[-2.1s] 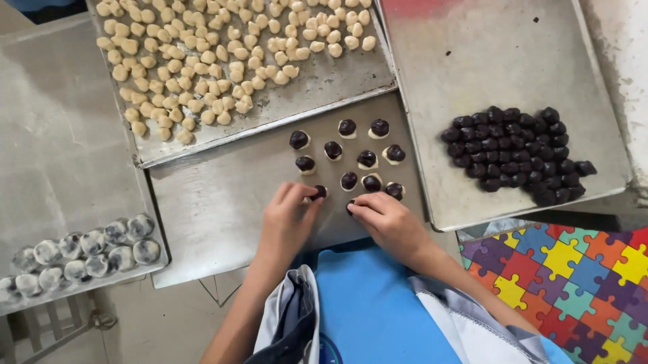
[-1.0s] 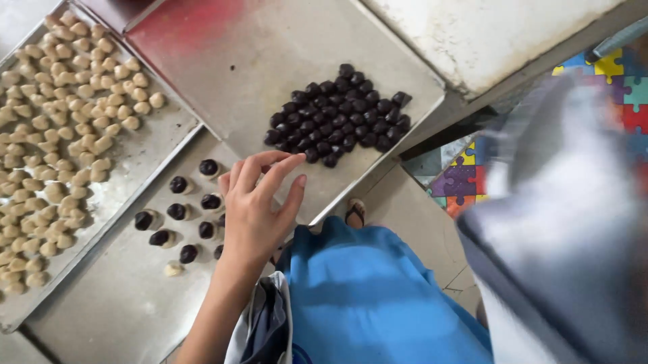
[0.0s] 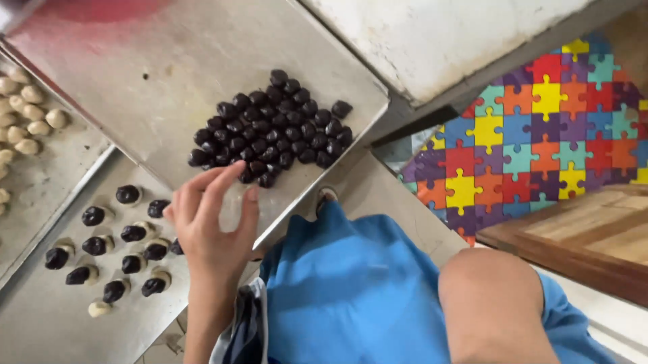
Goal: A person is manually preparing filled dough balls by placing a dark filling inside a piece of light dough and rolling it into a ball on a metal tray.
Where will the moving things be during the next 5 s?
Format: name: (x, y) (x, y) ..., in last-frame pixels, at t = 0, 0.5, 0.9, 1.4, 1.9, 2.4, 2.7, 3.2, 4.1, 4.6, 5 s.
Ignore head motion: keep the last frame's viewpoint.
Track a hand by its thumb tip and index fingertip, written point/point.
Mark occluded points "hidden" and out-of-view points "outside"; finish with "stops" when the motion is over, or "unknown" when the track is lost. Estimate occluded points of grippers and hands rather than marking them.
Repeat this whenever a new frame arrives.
dark filling ball: hidden hidden hidden hidden (267, 200) (181, 285) (184, 334) outside outside outside outside
dark filling ball: hidden hidden hidden hidden (102, 305) (91, 316) stops
left hand: (252, 195)/(246, 169) (207, 214)/(203, 194) (266, 200)/(269, 192) (315, 162)/(310, 172) (82, 337)/(67, 335) (40, 347)/(29, 336) outside outside outside/(40, 359) outside outside
right hand: (491, 315)/(482, 313) (478, 319)/(458, 323) (351, 196)/(354, 183) (333, 176)/(338, 167) (276, 194)/(266, 185) (186, 295)/(184, 274) (189, 347)/(191, 326) outside/(113, 363) outside outside outside

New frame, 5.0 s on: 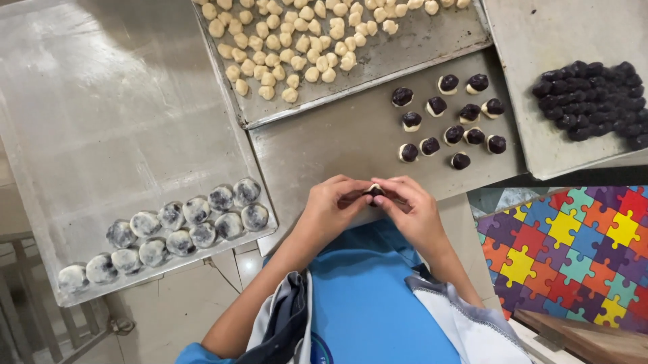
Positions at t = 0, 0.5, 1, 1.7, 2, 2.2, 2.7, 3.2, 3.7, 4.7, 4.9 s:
light dough piece: (375, 187) (373, 179) (370, 183) (369, 176) (367, 181) (367, 184) (375, 177) (338, 176) (300, 174) stops
dough piece with dark filling: (408, 153) (408, 153) (408, 153) (408, 153) (408, 153) (408, 153) (408, 153) (408, 157) (384, 189) (379, 195) (379, 192)
dark filling ball: (409, 153) (409, 153) (409, 153) (409, 153) (409, 153) (409, 153) (409, 153) (410, 157) (386, 192) (381, 197) (379, 194)
left hand: (372, 200)/(371, 184) (369, 184)/(367, 177) (366, 185)/(365, 176) (370, 185)/(373, 169) (369, 187)/(369, 164) (375, 191)/(371, 170) (371, 181)/(370, 170) (334, 193)/(334, 180) (383, 202)/(384, 184) (382, 201)/(377, 189) (378, 195)/(375, 185)
right hand: (376, 198)/(375, 181) (376, 198)/(375, 180) (371, 198)/(374, 183) (374, 183)/(371, 176) (379, 176)/(381, 175) (371, 181)/(389, 200) (383, 176)/(400, 196) (417, 159)/(410, 150) (394, 197)/(390, 167) (383, 196)/(381, 187) (384, 193)/(387, 185)

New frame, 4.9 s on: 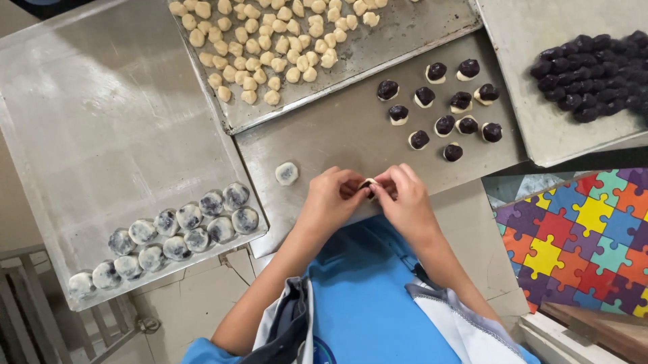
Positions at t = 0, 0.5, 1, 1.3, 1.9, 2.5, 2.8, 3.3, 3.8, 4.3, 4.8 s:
dough piece with dark filling: (369, 187) (369, 185) (369, 179) (370, 185) (370, 184) (375, 186) (349, 176) (301, 158) stops
dough piece with dark filling: (418, 140) (418, 140) (418, 140) (418, 140) (418, 140) (418, 140) (414, 147) (363, 179) (353, 191) (351, 179) (349, 177)
left hand: (365, 190)/(362, 181) (367, 190)/(363, 178) (367, 192)/(367, 184) (366, 186)/(367, 182) (373, 194)/(370, 178) (372, 193)/(370, 182) (342, 188)/(339, 170) (361, 188)/(361, 173) (355, 194)/(351, 182) (350, 181)/(350, 167) (350, 188)/(347, 168)
right hand: (372, 187)/(375, 180) (374, 196)/(373, 188) (374, 189)/(371, 179) (374, 186)/(372, 184) (366, 184)/(394, 196) (432, 133)/(431, 129) (417, 156)/(423, 146) (369, 187)/(364, 165) (361, 190)/(358, 180) (360, 186)/(359, 177) (362, 188)/(358, 174)

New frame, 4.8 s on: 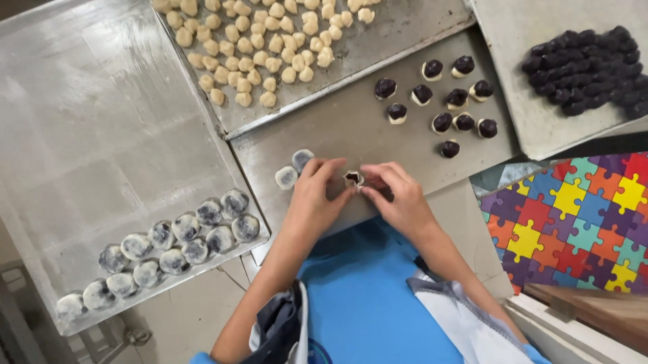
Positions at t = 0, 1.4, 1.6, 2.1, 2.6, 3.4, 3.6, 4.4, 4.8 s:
dough piece with dark filling: (352, 179) (356, 178) (348, 173) (326, 160) stops
dough piece with dark filling: (397, 112) (397, 112) (397, 112) (389, 137) (371, 189) (359, 191) (360, 195) (362, 193) (359, 188)
left hand: (353, 190)/(349, 170) (354, 181)/(350, 170) (360, 196)/(355, 182) (373, 189)/(365, 158) (371, 198)/(367, 181) (356, 193)/(354, 184) (352, 188)/(358, 184) (358, 198)/(358, 187) (354, 195)/(359, 186)
right hand: (365, 189)/(361, 176) (364, 171)/(386, 174) (414, 100)/(412, 109) (389, 148)/(396, 135) (376, 195)/(372, 178) (368, 197)/(363, 186) (369, 201)/(367, 195) (367, 204)/(359, 183) (363, 195)/(363, 193)

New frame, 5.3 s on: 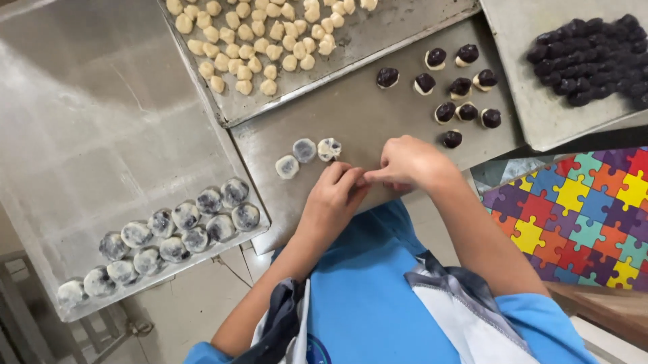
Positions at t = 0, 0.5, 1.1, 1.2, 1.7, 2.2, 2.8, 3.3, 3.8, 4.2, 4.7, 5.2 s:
dough piece with dark filling: (362, 180) (363, 181) (299, 155) stops
dough piece with dark filling: (387, 77) (387, 77) (382, 83) (380, 85) (371, 162) (370, 178) (367, 176) (374, 174) (373, 171) (367, 172) (377, 168) (378, 172)
left hand: (366, 192)/(363, 176) (355, 180)/(355, 171) (347, 191)/(338, 174) (351, 186)/(345, 172) (367, 174)/(366, 152) (369, 175)/(368, 166) (363, 176)/(363, 165) (366, 177)/(371, 166) (369, 178)/(371, 170) (373, 187)/(365, 155) (376, 181)/(371, 165) (369, 184)/(373, 167)
right hand: (360, 183)/(389, 190) (367, 177)/(388, 184) (386, 86)/(397, 80) (380, 93)/(391, 83) (378, 169)/(376, 139) (371, 177)/(369, 163) (376, 184)/(372, 178) (381, 187)/(375, 173) (374, 176)/(371, 172) (383, 168)/(390, 173) (373, 180)/(394, 178) (429, 77)/(438, 81)

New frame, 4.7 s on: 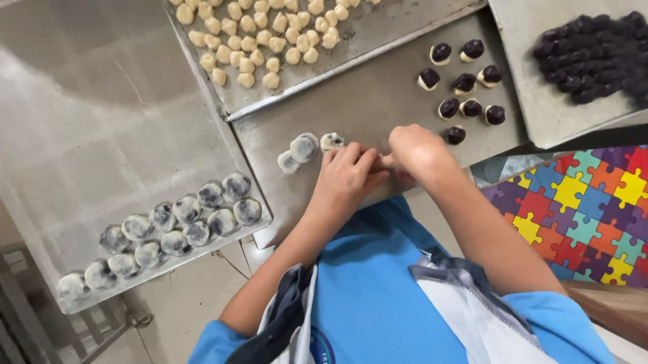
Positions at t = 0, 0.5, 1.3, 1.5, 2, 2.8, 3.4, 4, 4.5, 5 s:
dough piece with dark filling: (379, 165) (380, 169) (363, 144) (326, 116) stops
dough piece with dark filling: (428, 79) (426, 83) (412, 138) (394, 159) (397, 163) (407, 169) (407, 161) (404, 157) (407, 152) (412, 143)
left hand: (378, 178)/(373, 162) (371, 181)/(375, 164) (358, 168)/(360, 147) (389, 166)/(390, 137) (389, 171)/(391, 149) (401, 173)/(399, 159) (395, 162)/(395, 152) (390, 162)/(391, 150) (395, 162)/(400, 150) (401, 163)/(401, 126)
right hand: (375, 178)/(395, 175) (433, 74)/(441, 78) (417, 141)/(423, 114) (406, 161)/(406, 129) (403, 168)/(399, 149) (399, 170)/(401, 157) (403, 169)/(405, 155) (401, 171)/(401, 157) (402, 164)/(400, 153) (417, 148)/(421, 147)

